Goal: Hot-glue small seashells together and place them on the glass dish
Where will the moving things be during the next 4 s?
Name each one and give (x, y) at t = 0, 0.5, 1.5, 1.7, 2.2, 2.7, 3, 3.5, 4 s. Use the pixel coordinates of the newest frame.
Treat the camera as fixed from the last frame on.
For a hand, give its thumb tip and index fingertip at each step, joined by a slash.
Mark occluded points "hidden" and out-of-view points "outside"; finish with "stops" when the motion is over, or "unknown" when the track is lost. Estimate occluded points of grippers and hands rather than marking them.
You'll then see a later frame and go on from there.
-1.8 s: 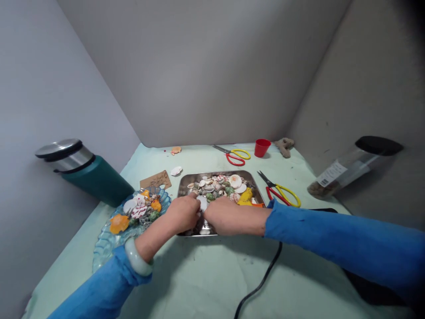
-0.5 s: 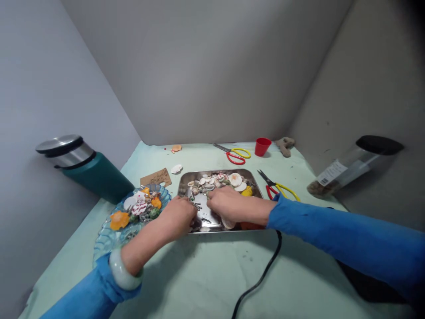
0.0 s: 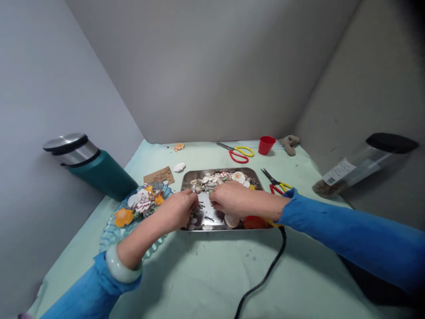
yellow hot glue gun: (252, 190) (252, 190) (252, 190) (252, 190) (252, 190) (252, 190) (249, 202) (255, 198) (275, 178)
left hand: (186, 206)/(195, 209) (186, 200)/(190, 203) (191, 222)/(194, 226) (194, 220)/(193, 222) (193, 201)/(193, 205) (197, 222)/(196, 221) (201, 213)/(198, 213) (188, 211)/(188, 217) (190, 209)/(189, 213)
right hand: (220, 207)/(221, 211) (196, 225)/(193, 218) (212, 225)/(210, 222) (206, 226)/(207, 223) (223, 205)/(220, 206) (231, 192)/(235, 196) (255, 207)/(263, 209) (268, 206)/(259, 196) (266, 199)/(261, 199)

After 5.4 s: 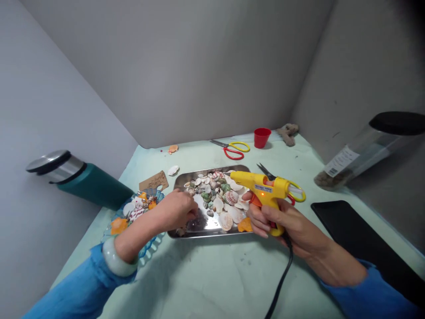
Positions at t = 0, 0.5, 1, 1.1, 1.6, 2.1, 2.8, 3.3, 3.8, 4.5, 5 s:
yellow hot glue gun: (263, 188) (263, 188) (263, 188) (264, 187) (263, 188) (263, 188) (261, 189) (261, 190) (260, 190) (254, 205) (240, 196)
small metal hair clip: hidden hidden hidden hidden hidden hidden hidden hidden (188, 196) (200, 204) (213, 221)
left hand: (193, 216)/(194, 219) (192, 221)/(189, 224) (209, 205)/(206, 209) (203, 203)/(203, 206) (182, 230)/(183, 234) (193, 212)/(191, 211) (193, 204)/(192, 206) (192, 213)/(199, 214) (188, 200)/(188, 197) (203, 205)/(206, 200) (213, 222)/(217, 218)
right hand: (258, 207)/(247, 203) (258, 207)/(247, 205) (259, 208)/(248, 205) (258, 208)/(247, 205) (258, 209)/(248, 208) (259, 209)/(248, 207) (258, 210)/(245, 204) (257, 211)/(245, 205) (258, 214)/(245, 208) (242, 224)/(234, 216) (220, 214)/(218, 206)

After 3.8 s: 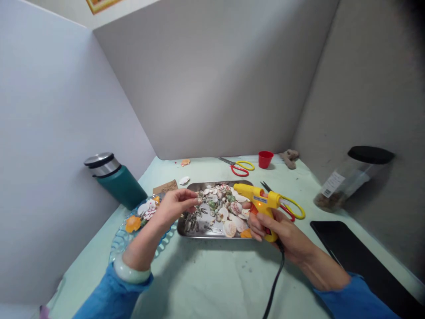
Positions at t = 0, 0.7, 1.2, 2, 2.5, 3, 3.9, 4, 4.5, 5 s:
yellow hot glue gun: (260, 198) (252, 209) (241, 201) (245, 200) (244, 215) (238, 224) (235, 232) stops
small metal hair clip: (199, 198) (209, 205) (219, 219) (219, 215) (212, 208) (212, 205) stops
left hand: (199, 201)/(198, 200) (211, 206)/(213, 203) (219, 219)/(222, 217) (219, 214)/(219, 215) (209, 205)/(208, 207) stops
right hand: (256, 214)/(246, 211) (243, 223)/(237, 219) (226, 212)/(224, 207) (227, 209)/(226, 203) (238, 221)/(242, 224) (236, 229)/(236, 225) (231, 235)/(232, 229) stops

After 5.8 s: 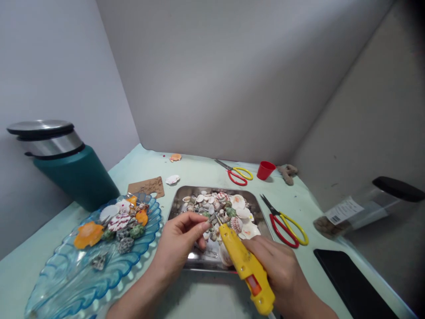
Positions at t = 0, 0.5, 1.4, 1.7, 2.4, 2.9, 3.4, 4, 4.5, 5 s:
yellow hot glue gun: (244, 261) (242, 265) (240, 270) (241, 266) (240, 269) (242, 261) (244, 258) (241, 268) stops
right hand: (241, 268)/(240, 254) (240, 271)/(238, 258) (239, 280)/(238, 259) (240, 270)/(238, 257) (239, 274)/(238, 256) (240, 266)/(240, 258) (243, 263)/(242, 255) (239, 277)/(237, 259) (238, 280)/(236, 259) (240, 271)/(238, 257)

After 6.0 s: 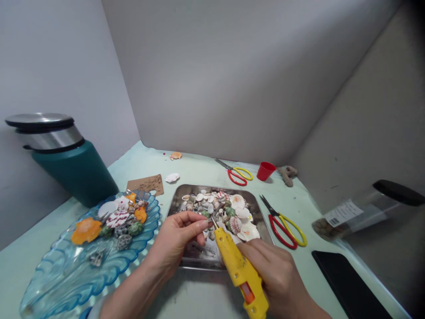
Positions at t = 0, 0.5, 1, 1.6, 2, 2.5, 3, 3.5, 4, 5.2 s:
yellow hot glue gun: (238, 268) (236, 271) (239, 260) (249, 245) (251, 235) hidden hidden hidden (249, 241) (249, 241)
small metal hair clip: (210, 221) (210, 221) (209, 220) (202, 213) (176, 190) (188, 200) (185, 199) (210, 222) (212, 225) (214, 229)
tiny pale seashell: hidden hidden hidden hidden hidden hidden hidden (227, 222) (220, 221) (218, 224)
left hand: (209, 221)/(206, 223) (210, 221)/(207, 223) (209, 220)/(206, 222) (201, 213)/(198, 214) (172, 195)/(170, 192) (184, 202)/(183, 201) (182, 202)/(181, 200) (207, 221)/(206, 223) (210, 224)/(209, 226) (214, 229)/(211, 233)
right hand: (237, 270)/(236, 257) (236, 276)/(235, 257) (240, 263)/(237, 250) (256, 250)/(250, 240) (259, 249)/(259, 234) (221, 245)/(216, 240) (216, 230)/(214, 234) (229, 225)/(227, 228) (225, 225)/(222, 226) (224, 226)/(223, 231)

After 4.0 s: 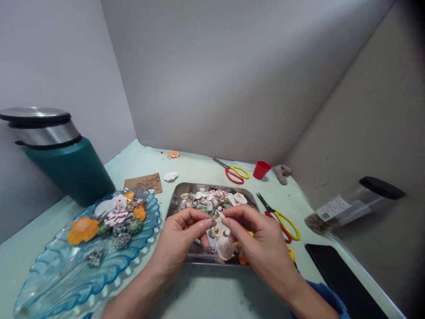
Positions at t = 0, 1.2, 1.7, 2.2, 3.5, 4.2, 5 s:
small metal hair clip: (213, 221) (216, 225) (216, 225) (214, 221) (214, 222) (193, 203) (213, 222)
tiny pale seashell: (222, 216) (219, 219) (220, 222) (218, 219) (216, 222) (195, 203) (215, 222)
left hand: (212, 219)/(210, 222) (216, 224)/(213, 228) (216, 224)/(213, 228) (212, 220)/(212, 225) (213, 222)/(212, 224) (193, 205)/(192, 204) (213, 221)/(212, 223)
right hand: (226, 220)/(223, 221) (226, 221)/(224, 226) (226, 224)/(225, 225) (231, 221)/(217, 217) (241, 215)/(228, 203) (206, 236)/(210, 247) (228, 217)/(224, 222)

